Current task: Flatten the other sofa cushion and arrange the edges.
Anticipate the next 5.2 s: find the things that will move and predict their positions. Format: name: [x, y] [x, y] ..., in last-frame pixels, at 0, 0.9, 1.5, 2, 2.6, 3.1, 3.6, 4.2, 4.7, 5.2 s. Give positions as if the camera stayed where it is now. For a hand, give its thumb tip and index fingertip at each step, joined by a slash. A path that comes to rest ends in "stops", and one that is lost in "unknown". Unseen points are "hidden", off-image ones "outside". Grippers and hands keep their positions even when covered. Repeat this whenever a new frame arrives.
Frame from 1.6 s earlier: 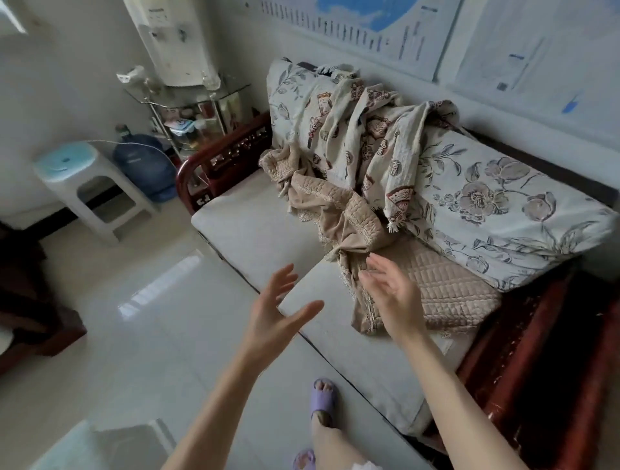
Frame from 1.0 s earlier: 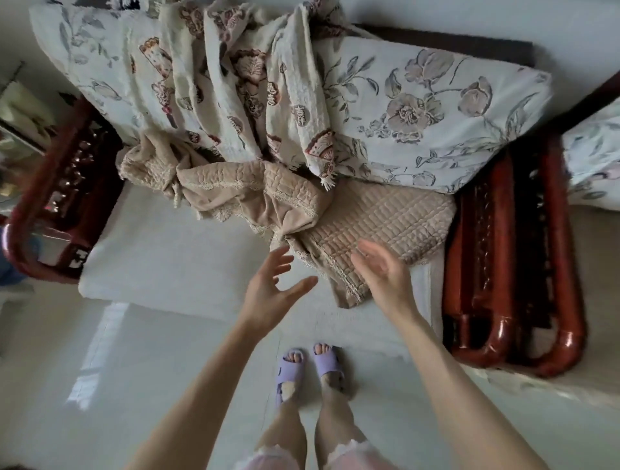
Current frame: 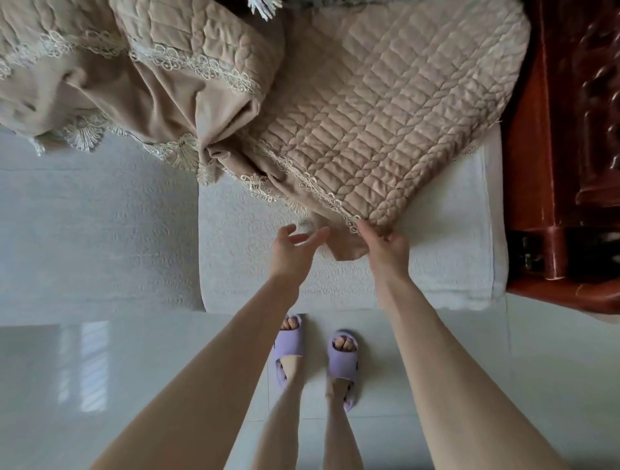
beige quilted sofa cover: [281, 97] [352, 154] [353, 191] [341, 191] [292, 197] [258, 191] [243, 183] [226, 197] [162, 202] [162, 201]
left hand: [326, 229]/[298, 226] [460, 293]/[449, 309] [475, 333]/[460, 338] [431, 311]/[418, 315] [435, 373]/[428, 376] [373, 383]/[373, 383] [276, 329]/[278, 338] [243, 354]/[248, 353] [192, 397]/[188, 400] [117, 367]/[134, 361]
right hand: [357, 220]/[361, 220] [509, 301]/[505, 292] [535, 314]/[532, 325] [536, 322]/[558, 337] [455, 362]/[450, 372] [398, 364]/[378, 363] [384, 379]/[388, 382] [290, 369]/[293, 380] [206, 376]/[205, 382] [160, 376]/[173, 364]

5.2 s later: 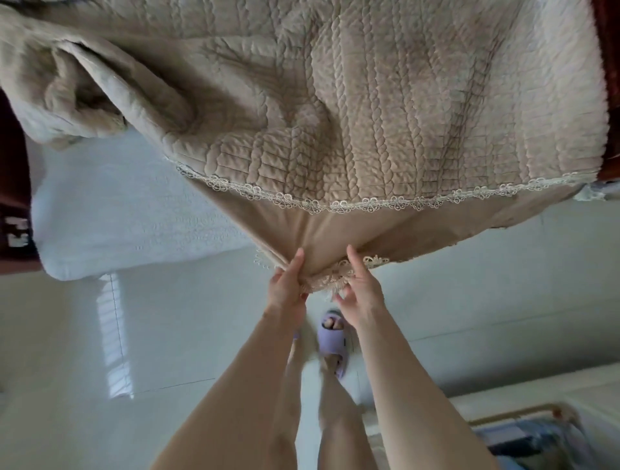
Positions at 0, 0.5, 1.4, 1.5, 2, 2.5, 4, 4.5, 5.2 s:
beige quilted sofa cover: [334, 107] [342, 122] [301, 135] [290, 137] [267, 139] [229, 149] [131, 166] [115, 174] [117, 168]
left hand: [306, 252]/[307, 254] [265, 218]/[271, 227] [210, 285]/[213, 287] [218, 306]/[221, 307] [148, 262]/[167, 263] [122, 276]/[136, 279] [7, 309]/[17, 314] outside/[31, 314] outside
right hand: [342, 254]/[340, 252] [337, 265]/[340, 275] [279, 284]/[282, 290] [248, 290]/[252, 295] [242, 297]/[249, 295] [177, 297]/[181, 307] [80, 311]/[104, 314] [62, 316]/[74, 326] [88, 313]/[115, 319]

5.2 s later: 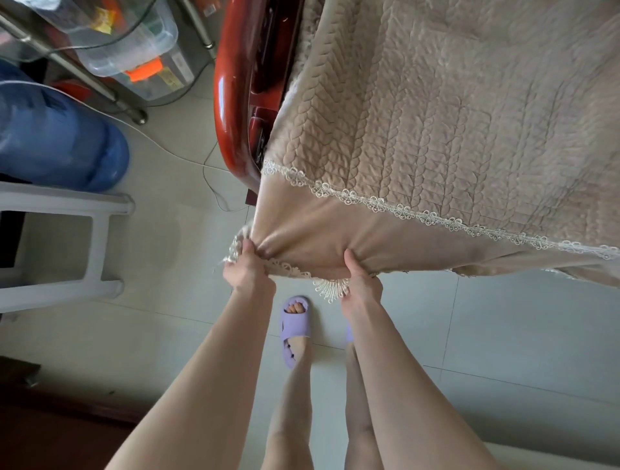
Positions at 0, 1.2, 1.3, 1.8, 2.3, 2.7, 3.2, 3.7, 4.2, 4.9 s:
beige quilted sofa cover: [470, 131] [552, 48] [552, 48] [492, 43] [457, 62] [449, 66] [450, 62] [473, 58] [458, 56] [458, 50]
left hand: [253, 233]/[250, 247] [357, 88]/[326, 97] [353, 67]/[320, 77] [325, 57]/[296, 64] [327, 54]/[305, 66] [312, 59]/[296, 77] [329, 51]/[300, 61] [341, 32]/[314, 28] [334, 8]/[311, 9] [323, 16]/[307, 25]
right hand: [344, 249]/[348, 262] [383, 54]/[383, 60] [373, 36]/[371, 39] [322, 8]/[314, 5] [312, 28]/[307, 23] [315, 28]/[304, 24] [310, 38]/[300, 32] [349, 32]/outside outside outside/[309, 1]

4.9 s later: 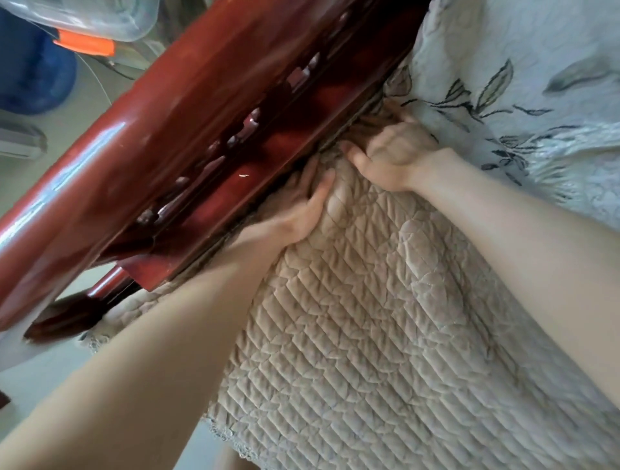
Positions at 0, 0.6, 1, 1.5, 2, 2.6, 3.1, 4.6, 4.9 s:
beige quilted sofa cover: [446, 359] [432, 369] [438, 402] [413, 391] [397, 377] [391, 379] [425, 409] [442, 365] [444, 367]
left hand: [329, 173]/[315, 153] [304, 240]/[274, 197] [279, 285]/[225, 240] [264, 288]/[212, 247] [271, 308]/[208, 250] [257, 314]/[189, 267] [292, 305]/[238, 263] [392, 211]/[340, 132] [389, 209]/[339, 131]
right hand: [341, 141]/[338, 125] [311, 210]/[319, 150] [298, 245]/[304, 173] [271, 240]/[294, 175] [235, 252]/[274, 197] [227, 254]/[281, 182] [291, 234]/[325, 172] [359, 121]/[378, 122] [362, 117]/[361, 109]

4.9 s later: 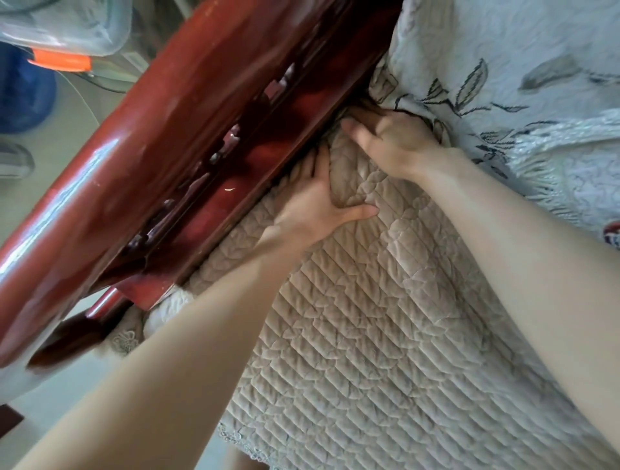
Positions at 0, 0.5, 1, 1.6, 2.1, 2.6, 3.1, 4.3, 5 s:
beige quilted sofa cover: [441, 359] [438, 369] [442, 366] [438, 362] [438, 369] [451, 389] [483, 417] [472, 387] [487, 432]
left hand: [378, 209]/[323, 133] [388, 196]/[339, 120] [380, 142]/[354, 101] [408, 112]/[366, 100] [417, 162]/[358, 102] [382, 216]/[367, 157] [350, 293]/[327, 238] [491, 213]/[471, 161] [410, 334]/[413, 286]
right hand: [344, 119]/[343, 110] [395, 159]/[400, 131] [403, 199]/[426, 166] [398, 216]/[437, 178] [380, 220]/[430, 178] [418, 280]/[474, 247] [431, 339]/[488, 317] [469, 253]/[523, 217] [460, 381]/[502, 355]

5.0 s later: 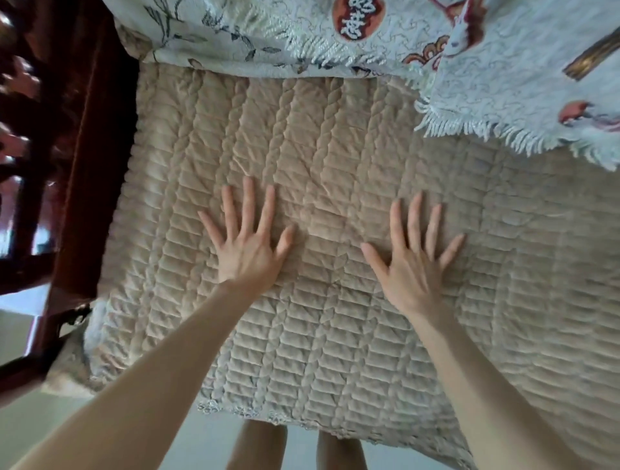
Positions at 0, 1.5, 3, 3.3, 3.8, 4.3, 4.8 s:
beige quilted sofa cover: [407, 271] [335, 267] [429, 294] [471, 297] [482, 289] [468, 282] [465, 281]
left hand: [291, 226]/[268, 184] [141, 310]/[100, 305] [326, 322]/[319, 279] [438, 324]/[435, 281] [477, 263]/[466, 217] [462, 197]/[451, 197] [451, 170]/[442, 174]
right hand: [363, 243]/[395, 201] [185, 285]/[211, 225] [373, 341]/[408, 290] [490, 338]/[512, 292] [496, 248]/[525, 201] [506, 220]/[533, 178] [502, 204]/[530, 160]

